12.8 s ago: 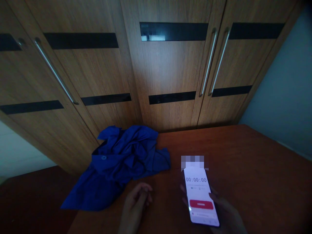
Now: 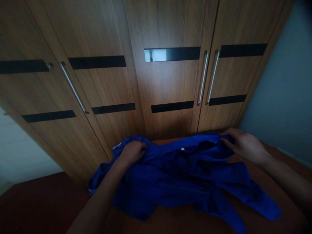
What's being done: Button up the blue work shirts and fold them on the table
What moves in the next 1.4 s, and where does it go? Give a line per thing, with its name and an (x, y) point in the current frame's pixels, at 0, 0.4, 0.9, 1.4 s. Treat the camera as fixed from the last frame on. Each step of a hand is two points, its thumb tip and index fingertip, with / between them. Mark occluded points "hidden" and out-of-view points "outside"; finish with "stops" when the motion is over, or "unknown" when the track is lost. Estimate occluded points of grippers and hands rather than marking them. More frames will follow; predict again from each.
blue work shirt with neon stripes: (185, 179) (186, 174) (184, 169) (183, 153)
left hand: (143, 150)/(147, 150) (133, 139)/(133, 136) (118, 109)/(125, 102) unknown

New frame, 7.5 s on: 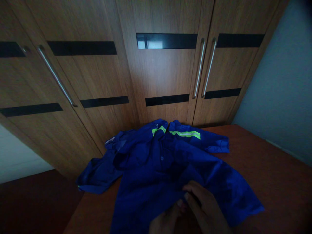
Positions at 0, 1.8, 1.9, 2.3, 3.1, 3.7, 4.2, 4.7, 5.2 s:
right hand: (187, 192)/(180, 192) (194, 194)/(192, 194) (195, 194)/(192, 196) (192, 195)/(189, 192) (189, 187)/(186, 187) (187, 187)/(182, 186) (186, 188)/(181, 184) (183, 190)/(178, 181) (182, 187)/(179, 190)

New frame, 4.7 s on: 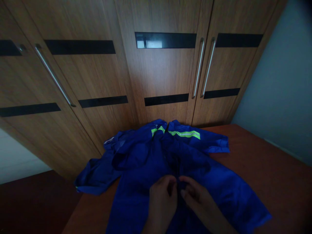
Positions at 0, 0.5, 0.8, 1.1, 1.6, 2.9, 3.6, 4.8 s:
left hand: (172, 184)/(178, 185) (170, 181)/(175, 182) (166, 188)/(172, 189) (169, 186)/(174, 188) (172, 188)/(172, 187) (174, 186)/(179, 186) (176, 182)/(175, 186) (172, 196)/(175, 186)
right hand: (183, 190)/(177, 181) (181, 187)/(178, 191) (191, 198)/(181, 192) (189, 190)/(182, 188) (188, 194)/(183, 194) (179, 190)/(175, 182) (182, 187)/(176, 186) (184, 180)/(181, 182)

